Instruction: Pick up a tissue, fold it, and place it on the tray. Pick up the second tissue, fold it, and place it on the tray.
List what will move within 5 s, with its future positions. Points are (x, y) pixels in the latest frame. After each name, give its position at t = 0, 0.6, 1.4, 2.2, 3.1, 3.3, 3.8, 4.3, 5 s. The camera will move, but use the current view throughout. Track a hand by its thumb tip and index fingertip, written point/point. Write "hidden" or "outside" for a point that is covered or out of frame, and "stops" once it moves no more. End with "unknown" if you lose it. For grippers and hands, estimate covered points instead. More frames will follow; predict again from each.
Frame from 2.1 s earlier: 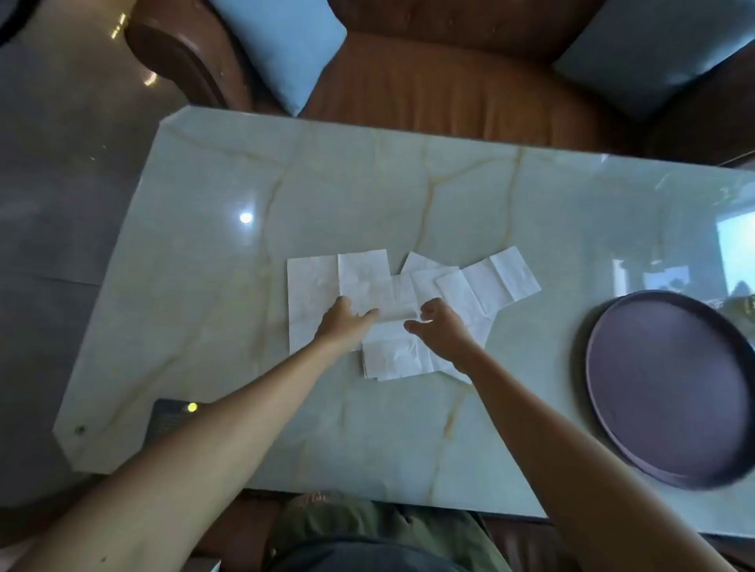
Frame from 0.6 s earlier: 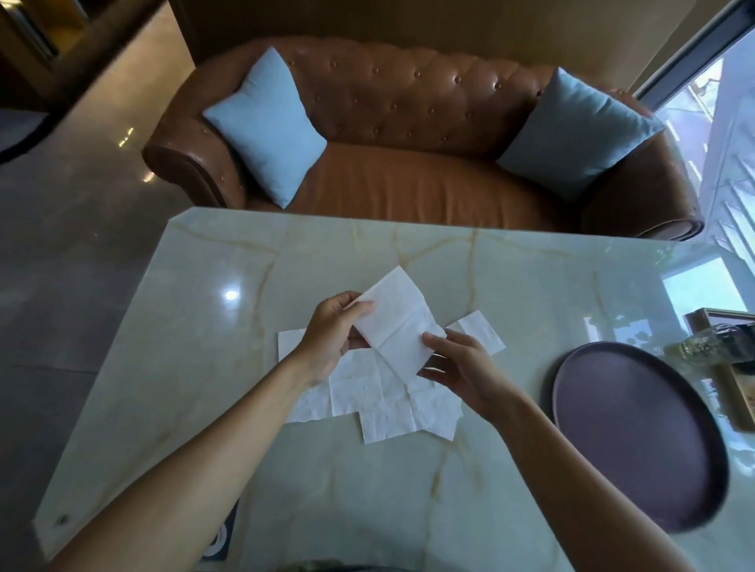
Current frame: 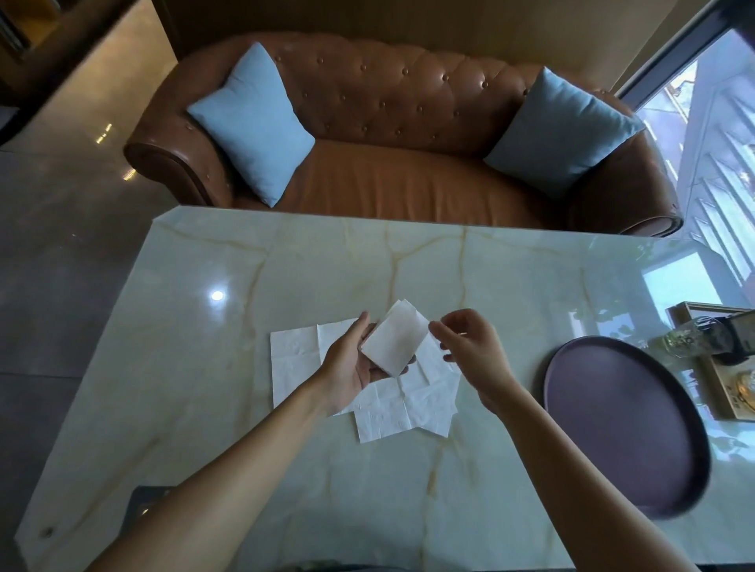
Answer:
white paper tissue: (395, 337) (402, 364) (395, 350) (454, 355) (613, 407) (614, 415) stops
left hand: (374, 317)/(400, 330) (395, 325)/(392, 326) (371, 337)/(375, 320) (453, 328)/(455, 335) (589, 400)/(591, 400) (591, 405)/(586, 403) (578, 381)/(571, 379) (468, 324)/(453, 309) (455, 327)/(443, 318)
right hand: (432, 324)/(440, 331) (408, 341)/(410, 344) (403, 331)/(403, 341) (493, 360)/(491, 347) (627, 423)/(626, 436) (632, 428)/(634, 444) (640, 416)/(650, 423) (491, 349)/(497, 352) (479, 336)/(483, 338)

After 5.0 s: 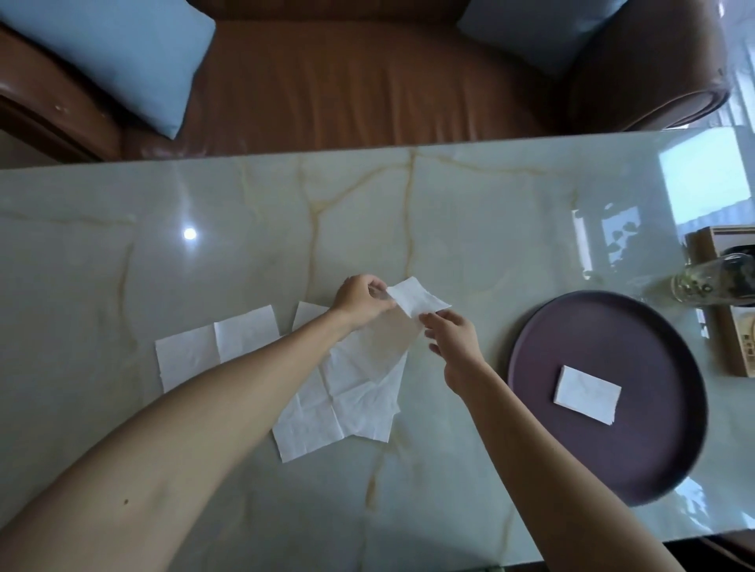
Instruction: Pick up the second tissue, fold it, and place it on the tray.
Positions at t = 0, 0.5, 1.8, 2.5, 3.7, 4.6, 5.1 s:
white paper tissue: (395, 324) (438, 333) (478, 375) (503, 395) (615, 391) (583, 393) (573, 393)
left hand: (394, 307)/(381, 291) (417, 312)/(418, 316) (453, 381)/(464, 342) (488, 351)/(493, 341) (603, 380)/(594, 361) (562, 381)/(557, 385) (557, 375)/(547, 372)
right hand: (423, 320)/(426, 323) (456, 308)/(471, 295) (510, 362)/(491, 356) (528, 380)/(520, 373) (642, 408)/(642, 417) (616, 401)/(612, 418) (642, 416)/(640, 435)

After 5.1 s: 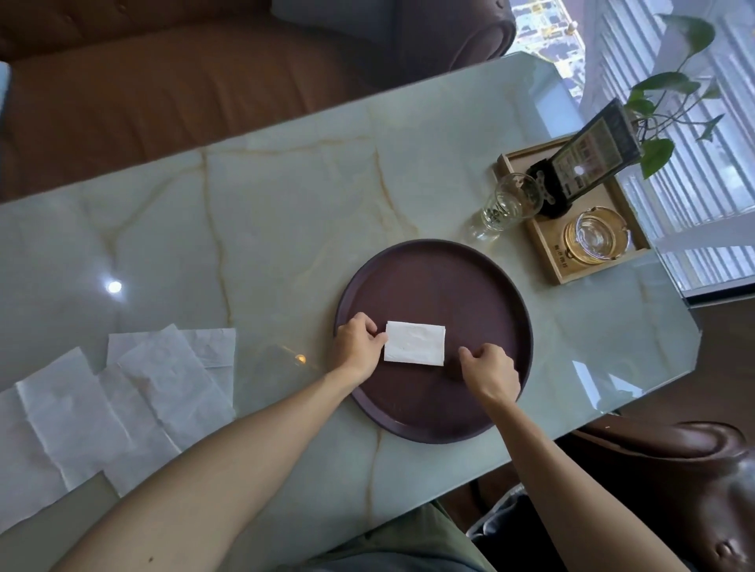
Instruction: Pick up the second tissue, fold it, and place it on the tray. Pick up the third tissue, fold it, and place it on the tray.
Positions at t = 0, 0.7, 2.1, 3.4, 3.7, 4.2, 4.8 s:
white paper tissue: (159, 403) (159, 403) (112, 408) (53, 414) (60, 402) (24, 391) (13, 419)
left hand: (383, 333)/(374, 333) (166, 364)/(146, 356) (90, 405)/(86, 337) outside/(7, 381) outside/(8, 383) outside outside
right hand: (466, 349)/(471, 367) (227, 346)/(252, 323) (106, 399)/(91, 398) (40, 389)/(42, 390) (58, 369)/(78, 362) (107, 341)/(125, 345) (39, 354)/(36, 371)

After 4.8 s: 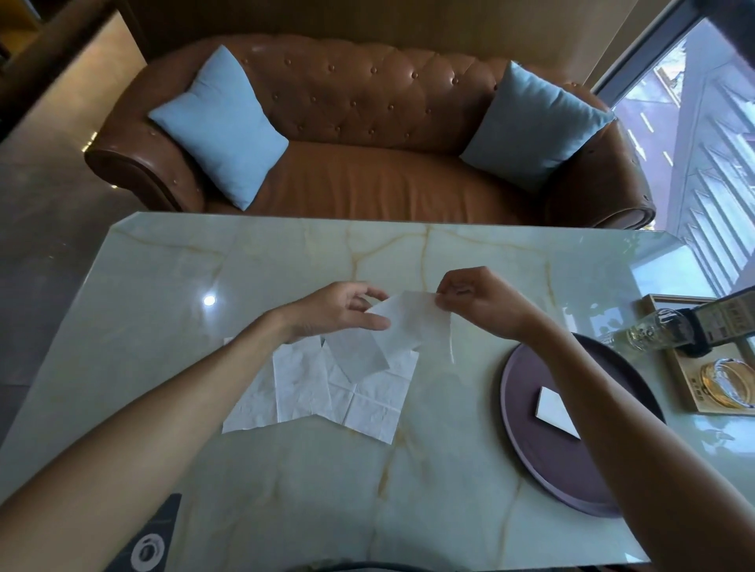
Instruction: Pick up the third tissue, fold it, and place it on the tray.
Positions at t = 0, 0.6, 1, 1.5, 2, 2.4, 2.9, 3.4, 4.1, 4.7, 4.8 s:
white paper tissue: (395, 330) (427, 334) (423, 333) (417, 324) (423, 332) (434, 339) (460, 360) (528, 382) (574, 412) (566, 412) (564, 411)
left hand: (389, 322)/(391, 306) (411, 314)/(429, 327) (424, 293)/(407, 314) (407, 281)/(396, 306) (414, 326)/(402, 285) (416, 336)/(420, 333) (455, 341)/(454, 345) (524, 352)/(520, 365) (548, 399)/(548, 394) (547, 396)/(546, 393) (545, 398)/(541, 392)
right hand: (439, 299)/(439, 306) (438, 320)/(443, 322) (434, 312)/(440, 322) (468, 302)/(465, 327) (449, 322)/(457, 303) (443, 352)/(441, 333) (470, 350)/(468, 357) (558, 374)/(565, 394) (591, 421)/(586, 423) (587, 421)/(586, 430) (587, 420)/(587, 430)

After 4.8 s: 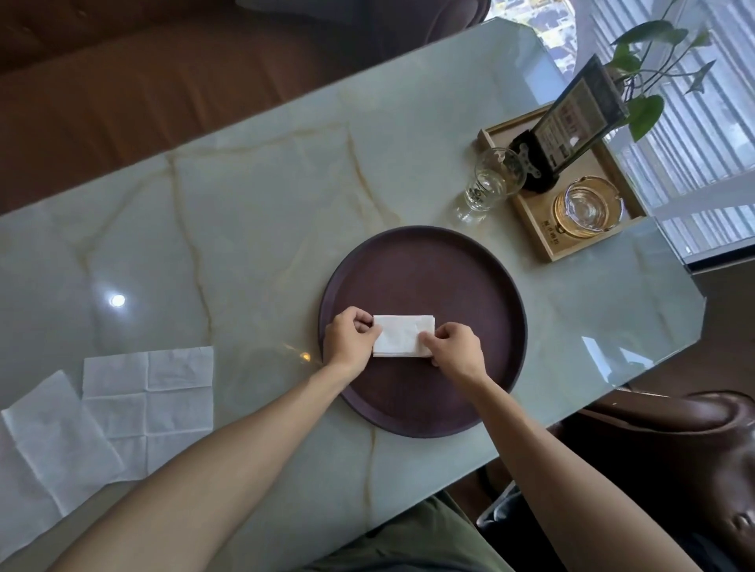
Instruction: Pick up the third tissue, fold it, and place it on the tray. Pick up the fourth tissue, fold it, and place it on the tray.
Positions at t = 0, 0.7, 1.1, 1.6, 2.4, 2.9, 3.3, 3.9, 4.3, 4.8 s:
white paper tissue: (147, 409) (147, 409) (147, 409) (147, 409) (164, 407) (165, 413) (190, 406) (193, 414) (169, 411) (138, 412)
left hand: (379, 328)/(372, 325) (320, 332)/(311, 333) (147, 395)/(136, 388) (77, 428)/(60, 415) (115, 431)/(109, 414) (124, 396)/(143, 409) (147, 399)/(148, 400) (168, 415)/(180, 370) (115, 400)/(127, 401) (59, 410)/(75, 409)
right hand: (426, 336)/(429, 346) (396, 319)/(402, 322) (212, 371)/(234, 348) (174, 409)/(202, 407) (189, 390)/(203, 376) (126, 416)/(148, 400) (208, 417)/(232, 407) (183, 414)/(191, 402) (171, 390)/(194, 386) (159, 380)/(180, 383)

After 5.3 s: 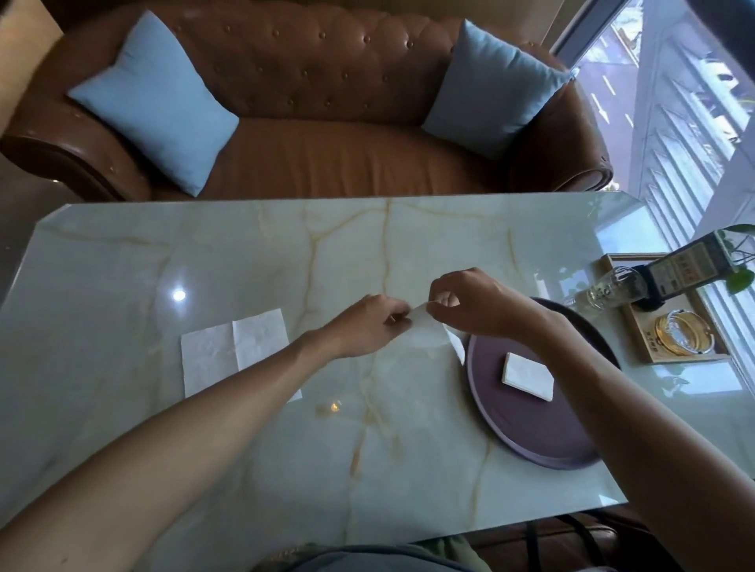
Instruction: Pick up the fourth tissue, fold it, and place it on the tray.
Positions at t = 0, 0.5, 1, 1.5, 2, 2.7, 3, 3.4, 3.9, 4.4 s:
white paper tissue: (431, 327) (416, 324) (417, 327) (406, 306) (407, 317) (407, 324) (404, 332) (415, 340) (455, 342) (521, 347)
left hand: (407, 321)/(403, 329) (404, 309)/(417, 311) (419, 305)/(415, 312) (394, 276)/(392, 290) (392, 308)/(381, 295) (382, 303)/(398, 302) (389, 300)/(400, 311) (418, 318)/(416, 309) (458, 323)/(451, 326) (521, 332)/(520, 329)
right hand: (430, 306)/(435, 316) (449, 288)/(447, 293) (426, 310)/(434, 317) (462, 277)/(451, 294) (427, 302)/(420, 307) (444, 318)/(429, 307) (435, 304)/(423, 301) (421, 323)/(423, 329) (476, 332)/(508, 353) (532, 360)/(521, 355)

